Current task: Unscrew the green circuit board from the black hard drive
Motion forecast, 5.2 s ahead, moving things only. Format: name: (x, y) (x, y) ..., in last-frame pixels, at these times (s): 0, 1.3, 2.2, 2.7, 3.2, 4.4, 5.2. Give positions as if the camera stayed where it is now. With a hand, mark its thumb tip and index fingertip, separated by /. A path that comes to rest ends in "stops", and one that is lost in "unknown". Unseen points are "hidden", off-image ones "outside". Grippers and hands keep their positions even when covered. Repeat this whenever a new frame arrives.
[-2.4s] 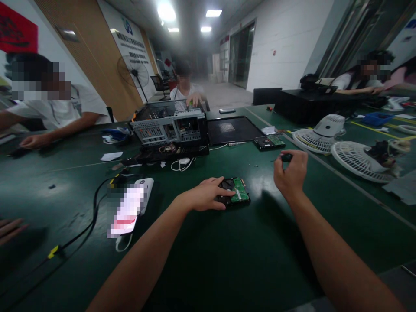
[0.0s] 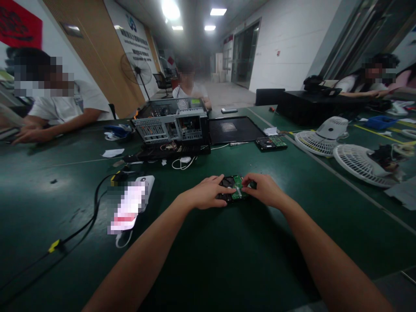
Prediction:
screwdriver with dark green handle: (255, 185) (265, 172) (256, 173) stops
right hand: (245, 188)/(242, 185) (266, 158)/(263, 161) (265, 162)/(254, 163) (262, 163)/(252, 165) (261, 162)/(249, 164) (258, 165)/(250, 165) (260, 164)/(252, 165)

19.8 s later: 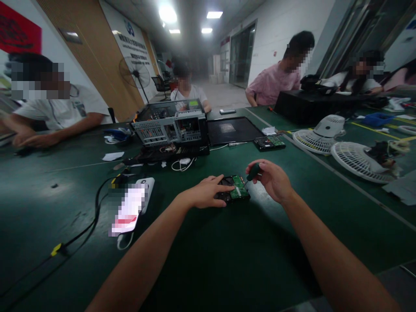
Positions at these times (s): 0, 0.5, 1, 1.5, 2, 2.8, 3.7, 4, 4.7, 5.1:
screwdriver with dark green handle: (252, 173) (253, 176) (250, 169) (255, 172) (278, 161) (277, 181) (274, 178) (273, 178) hidden hidden
right hand: (259, 164)/(252, 165) (259, 168)/(256, 168) (256, 163)/(251, 156) (248, 169)/(251, 164) (271, 157)/(274, 148) (259, 173)/(260, 173) (257, 170)/(259, 170) (256, 168)/(258, 169) (250, 165)/(250, 165) (255, 172)/(257, 171)

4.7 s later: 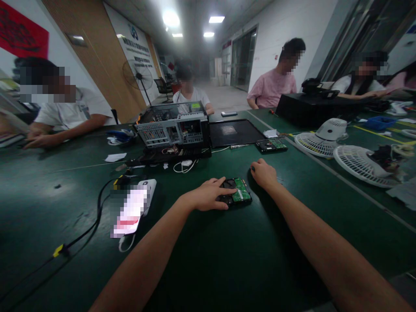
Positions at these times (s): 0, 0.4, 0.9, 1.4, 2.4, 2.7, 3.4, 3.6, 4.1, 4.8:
black hard drive with green circuit board: (236, 192) (236, 190) (233, 193) (235, 198) (244, 196) stops
screwdriver with dark green handle: hidden hidden hidden (254, 180) hidden hidden hidden hidden hidden (265, 171)
left hand: (228, 209)/(237, 190) (231, 205)/(236, 187) (237, 195)/(227, 179) (226, 180)/(221, 173) (234, 180)/(233, 178) stops
right hand: (252, 168)/(252, 168) (257, 175)/(259, 174) (258, 177)/(260, 176) (249, 180)/(248, 179) (249, 178)/(248, 178) (247, 179)/(245, 178) (249, 180)/(247, 179) (249, 179)/(247, 179) (248, 179)/(246, 178) (261, 170)/(259, 163)

